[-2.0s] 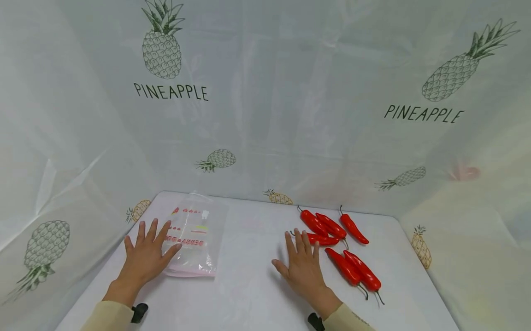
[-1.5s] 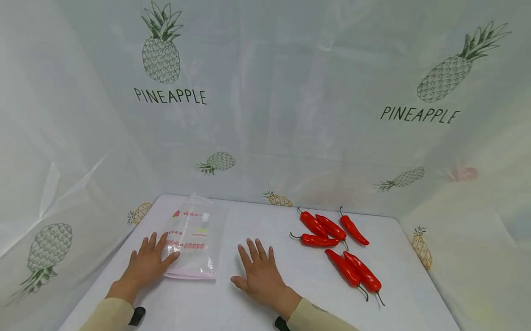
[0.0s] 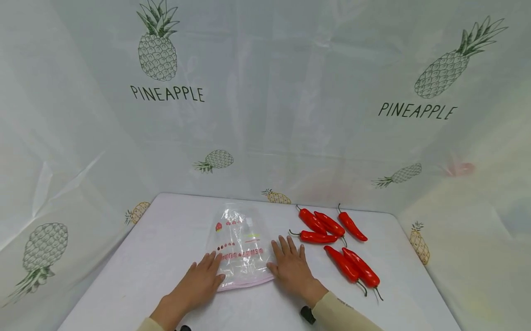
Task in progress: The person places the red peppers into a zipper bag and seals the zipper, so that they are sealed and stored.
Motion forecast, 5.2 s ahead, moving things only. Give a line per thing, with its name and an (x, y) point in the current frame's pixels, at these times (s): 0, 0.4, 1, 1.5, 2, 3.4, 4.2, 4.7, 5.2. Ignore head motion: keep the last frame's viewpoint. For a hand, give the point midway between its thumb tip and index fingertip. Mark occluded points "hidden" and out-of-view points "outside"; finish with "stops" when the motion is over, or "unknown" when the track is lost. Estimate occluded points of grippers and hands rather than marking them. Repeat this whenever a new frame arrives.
clear zipper bag with pink seal: (238, 245) (236, 248) (235, 259) (228, 264) (224, 264) (222, 265) (219, 260) stops
left hand: (221, 269) (224, 258) (227, 279) (243, 299) (249, 297) (267, 262) (254, 257) stops
right hand: (270, 258) (264, 275) (270, 272) (266, 261) (275, 253) (342, 261) stops

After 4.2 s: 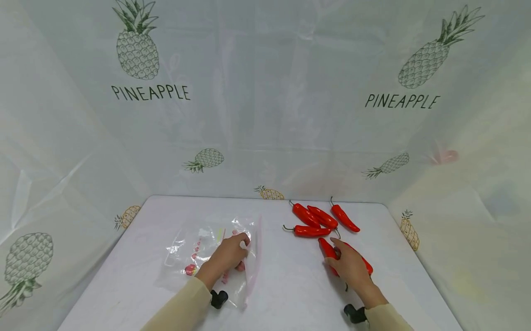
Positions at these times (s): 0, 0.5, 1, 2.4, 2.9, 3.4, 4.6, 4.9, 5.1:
clear zipper bag with pink seal: (213, 259) (216, 257) (215, 257) (212, 258) (216, 259) (220, 261) (223, 258) (228, 259) (237, 259)
red pepper: (332, 257) (333, 254) (332, 254) (314, 239) (292, 234) (270, 239) (261, 240) (255, 246) (260, 244)
left hand: (248, 254) (250, 253) (249, 254) (242, 247) (246, 247) (250, 243) (254, 248) (246, 238) (240, 235)
right hand: (332, 255) (336, 255) (333, 255) (319, 232) (298, 229) (273, 234) (259, 234) (253, 239) (258, 239)

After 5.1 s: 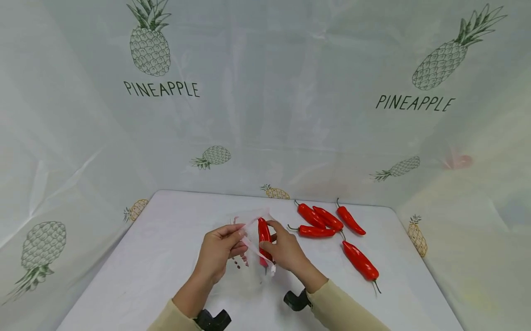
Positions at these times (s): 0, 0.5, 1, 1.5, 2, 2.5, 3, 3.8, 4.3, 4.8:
red pepper: (265, 243) (236, 263) (230, 269) (230, 270) (230, 269) (229, 268) (227, 267) (226, 268) (226, 267) hidden
red pepper: (360, 261) (360, 261) (360, 261) (360, 261) (360, 261) (360, 261) (360, 261) (359, 260) (357, 254) (347, 246)
left hand: (245, 232) (253, 237) (259, 240) (261, 243) (260, 242) (257, 240) stops
right hand: (262, 238) (266, 241) (281, 239) (307, 237) (331, 236) (359, 238) (364, 246) (361, 257) (360, 252) (353, 242)

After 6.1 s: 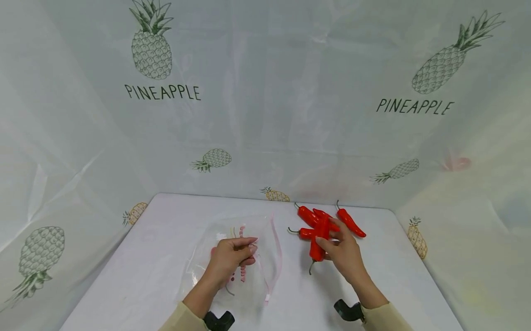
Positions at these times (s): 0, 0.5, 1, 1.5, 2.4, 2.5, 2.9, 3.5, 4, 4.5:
red pepper: (320, 239) (301, 235) (274, 246) (270, 250) (241, 268) (240, 268) (239, 268) (237, 269) stops
red pepper: (311, 234) (311, 234) (311, 234) (311, 234) (311, 234) (311, 234) (311, 234) (314, 235) (311, 243) (310, 248)
right hand: (326, 232) (308, 227) (276, 243) (272, 248) (282, 244) (289, 240) (312, 228) (316, 231) (314, 238) (306, 238)

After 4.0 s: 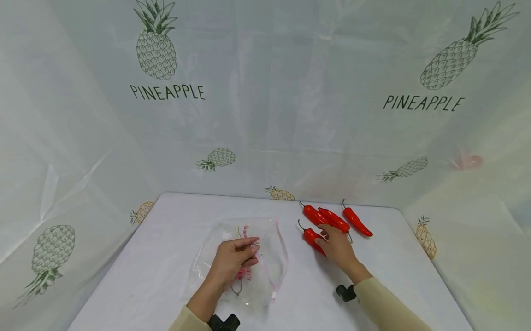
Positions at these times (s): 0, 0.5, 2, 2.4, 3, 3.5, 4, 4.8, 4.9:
red pepper: (316, 242) (315, 247) (309, 242) (306, 245) (294, 256) (286, 269) (282, 267) (278, 260) (278, 260)
right hand: (319, 237) (312, 237) (314, 229) (310, 232) (293, 243) (280, 256) (276, 253) (276, 246) (276, 247)

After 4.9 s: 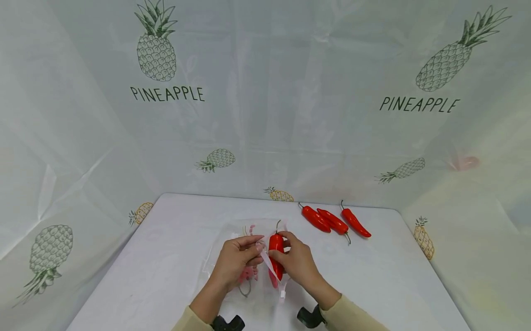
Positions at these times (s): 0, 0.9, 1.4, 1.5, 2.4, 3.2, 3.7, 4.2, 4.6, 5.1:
red pepper: (246, 268) (244, 267) (244, 265) (244, 265) (241, 265) (234, 254) stops
red pepper: (276, 259) (257, 269) (255, 267) (255, 267) (253, 269) stops
right hand: (275, 247) (276, 248) (285, 240) (288, 238) (317, 212) (313, 207) (310, 211) (309, 218) (309, 217) (309, 212)

